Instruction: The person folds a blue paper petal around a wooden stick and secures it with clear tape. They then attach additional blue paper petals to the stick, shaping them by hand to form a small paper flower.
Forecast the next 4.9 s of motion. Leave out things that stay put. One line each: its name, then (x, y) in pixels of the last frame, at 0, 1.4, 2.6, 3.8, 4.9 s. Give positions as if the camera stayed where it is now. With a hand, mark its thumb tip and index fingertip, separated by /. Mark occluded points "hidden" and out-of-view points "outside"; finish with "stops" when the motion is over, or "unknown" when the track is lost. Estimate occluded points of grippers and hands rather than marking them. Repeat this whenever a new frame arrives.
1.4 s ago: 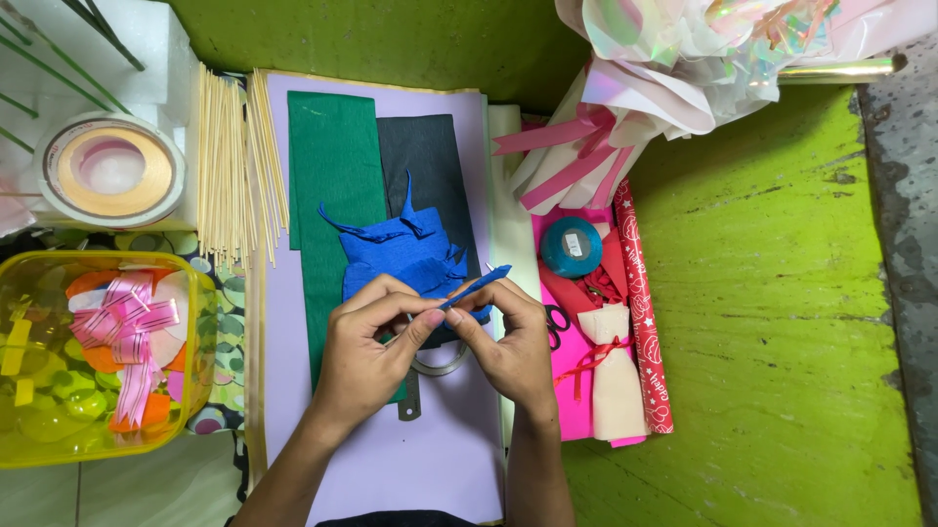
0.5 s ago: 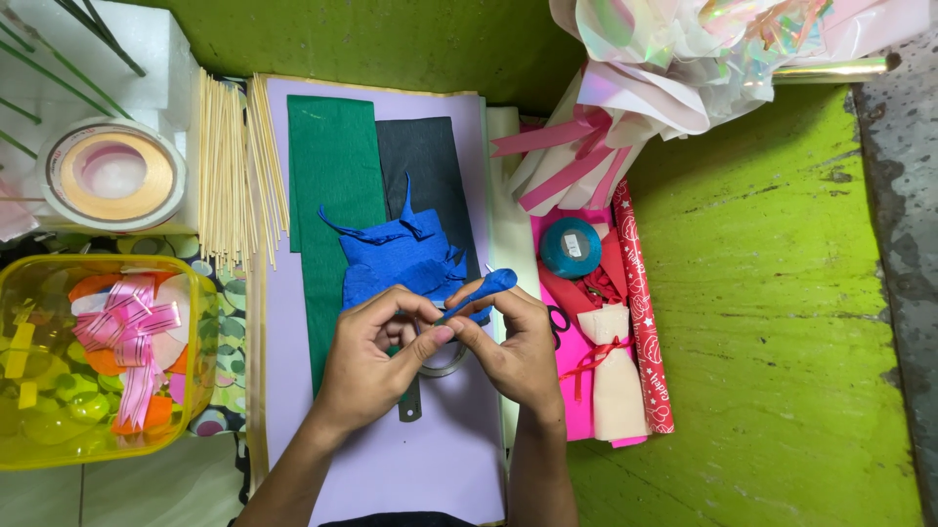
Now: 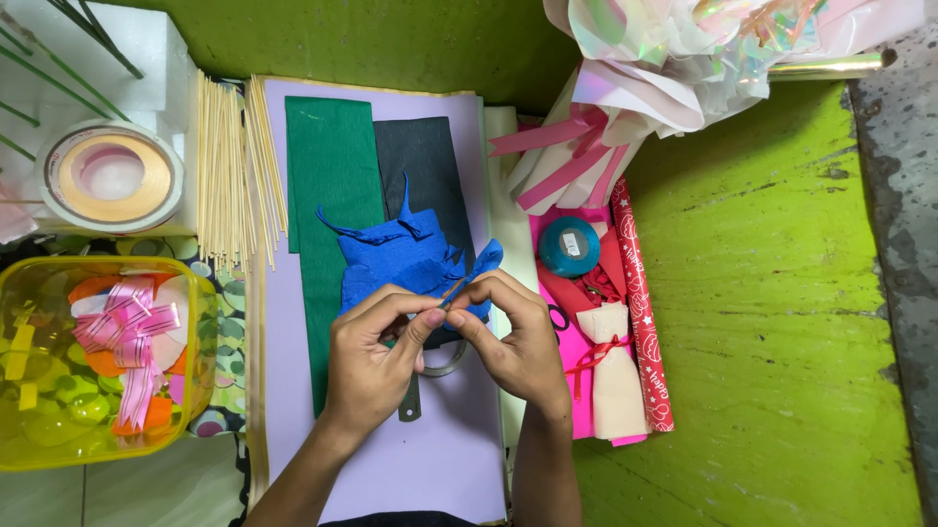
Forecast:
wooden stick with blue paper bud: (447, 302) (443, 295) (440, 295) (454, 303) (450, 323)
left hand: (435, 308)/(444, 308) (435, 293)/(447, 304) (435, 287)/(453, 294) (453, 298)/(463, 315) (453, 316)/(481, 336)
right hand: (447, 311)/(452, 311) (446, 308)/(453, 305) (443, 307)/(451, 300) (444, 316)/(456, 303) (434, 343)/(450, 324)

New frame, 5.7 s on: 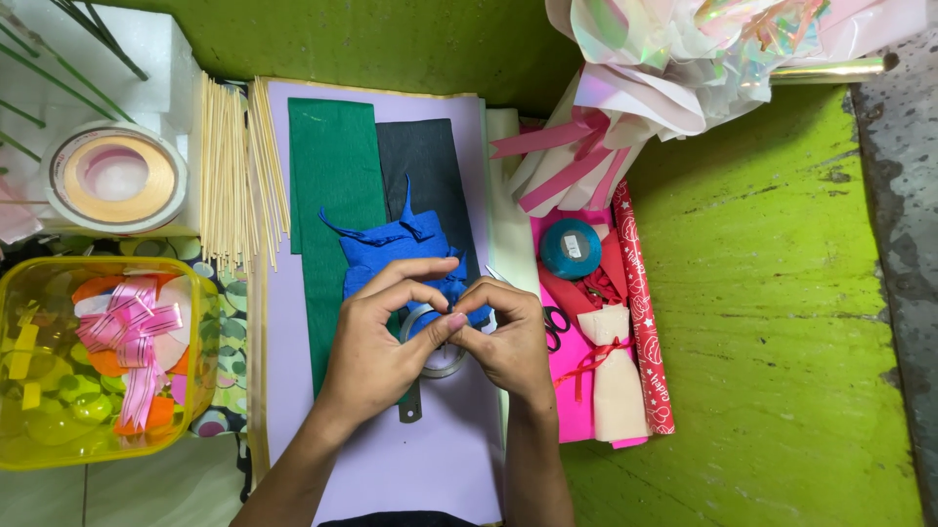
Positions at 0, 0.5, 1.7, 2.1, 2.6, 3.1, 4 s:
wooden stick with blue paper bud: (451, 316) (451, 320) (453, 319) (449, 322) (442, 319) (426, 324) (419, 325)
left hand: (466, 316)/(449, 314) (458, 316)/(468, 321) (452, 320)/(467, 316) (450, 325)/(460, 319) (448, 327)/(441, 322) (434, 313)/(442, 307) (401, 288)/(398, 282)
right hand: (430, 322)/(450, 320) (432, 337)/(456, 327) (440, 328)/(446, 340) (435, 335)/(437, 350) (431, 338)/(435, 337) (424, 342)/(426, 341) (420, 332)/(423, 329)

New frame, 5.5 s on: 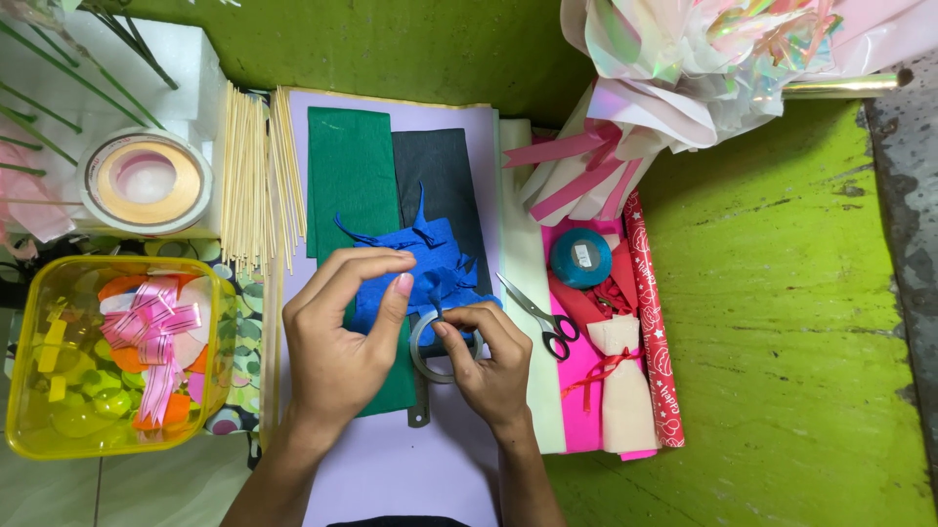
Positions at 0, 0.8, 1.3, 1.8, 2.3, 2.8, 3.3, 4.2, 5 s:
wooden stick with blue paper bud: (440, 321) (440, 325) (412, 326) (410, 326) (414, 326) (412, 329) (326, 324) (309, 341) (318, 342)
clear tape roll: (446, 346) (446, 346) (446, 346) (446, 346) (446, 346) (446, 346) (434, 344) (503, 328) (489, 334)
blue paper petals: hidden hidden hidden hidden hidden hidden (476, 310) (476, 310) (461, 295)
left hand: (405, 272)/(417, 269) (423, 303)/(413, 269) (425, 319)/(414, 333) (414, 328)/(414, 327) (428, 332)/(418, 327) (413, 333)/(428, 320) (329, 325)/(332, 325) (313, 341)/(322, 337) (326, 339)/(332, 336)
right hand: (438, 319)/(441, 317) (437, 321)/(439, 319) (401, 348)/(409, 341) (401, 352)/(407, 343) (414, 344)/(413, 347) (407, 346)/(406, 349) (457, 332)/(473, 316) (542, 314)/(550, 302) (429, 280)/(463, 254)

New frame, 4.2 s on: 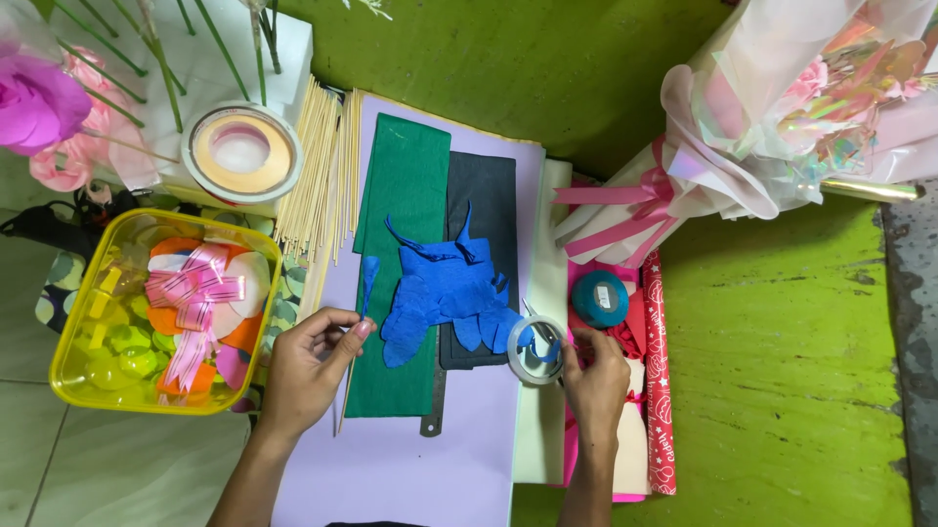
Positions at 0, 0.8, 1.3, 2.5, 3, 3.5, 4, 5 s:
wooden stick with blue paper bud: (359, 329) (368, 332) (395, 325) (465, 332) (471, 329) (483, 334) stops
blue paper petals: (490, 329) (488, 313) (475, 303) (477, 302) (489, 308) (504, 314) stops
left hand: (366, 330)/(370, 329) (378, 330)/(380, 329) (401, 329)/(402, 328) (472, 338)/(468, 330) (483, 330)/(474, 325) (497, 338)/(487, 328) (497, 343)/(484, 333) (500, 343)/(493, 337)
right hand: (565, 345)/(573, 335) (473, 293)/(509, 274) (484, 294)/(486, 281) (494, 300)/(507, 274) (518, 295)/(518, 284) (540, 296)/(541, 289) (541, 294)/(542, 287) (562, 310)/(550, 297)

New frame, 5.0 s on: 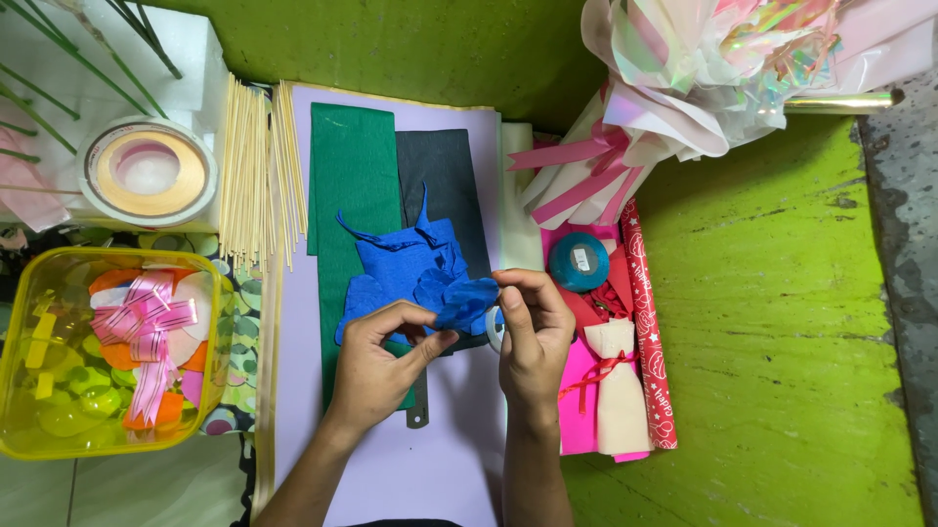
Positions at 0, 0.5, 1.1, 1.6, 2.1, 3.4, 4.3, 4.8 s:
wooden stick with blue paper bud: (435, 326) (446, 332) (449, 327) (452, 326) (454, 334) (457, 325) (454, 316) (459, 325)
blue paper petals: (466, 302) (477, 305) (477, 297) (477, 296) (472, 294) (462, 280) (462, 276) (469, 283)
left hand: (454, 332)/(448, 325) (463, 335)/(459, 329) (460, 330)/(456, 328) (454, 322)/(454, 316) (449, 323)/(452, 307) (463, 305)/(461, 303) (446, 299)/(449, 286) (442, 302)/(450, 285)
right hand: (512, 287)/(500, 275) (465, 325)/(470, 310) (449, 316)/(464, 307) (461, 311)/(468, 307) (462, 318)/(464, 316) (466, 314)/(468, 310) (454, 313)/(465, 306) (462, 320)/(467, 320)

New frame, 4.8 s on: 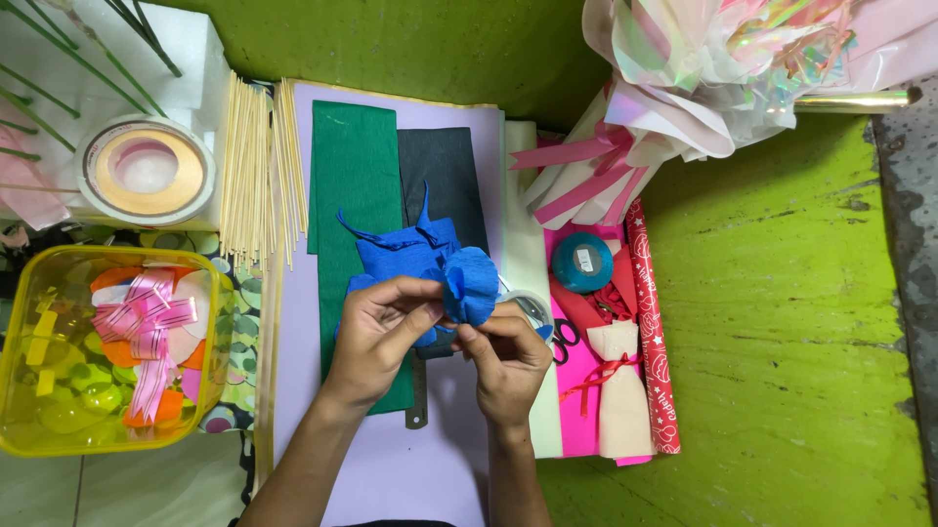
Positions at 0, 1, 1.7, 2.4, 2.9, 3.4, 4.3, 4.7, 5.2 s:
wooden stick with blue paper bud: (459, 328) (453, 348) (455, 340) (453, 350) (453, 361) (456, 359) (473, 343) stops
blue paper petals: (469, 285) (447, 319) (451, 301) (447, 316) (447, 333) (451, 330) (467, 311) stops
left hand: (441, 305)/(450, 288) (450, 343)/(444, 278) (448, 334)/(458, 312) (460, 351)/(453, 346) (460, 367)/(458, 359) (464, 359)/(452, 355) (480, 340)/(460, 282) (477, 335)/(456, 279) (479, 341)/(452, 271)
right hand: (462, 323)/(466, 323) (456, 345)/(458, 343) (462, 340)/(465, 335) (456, 347)/(474, 346) (453, 358)/(468, 356) (462, 355)/(473, 350) (474, 341)/(481, 334) (468, 341)/(476, 343) (471, 344)/(477, 344)

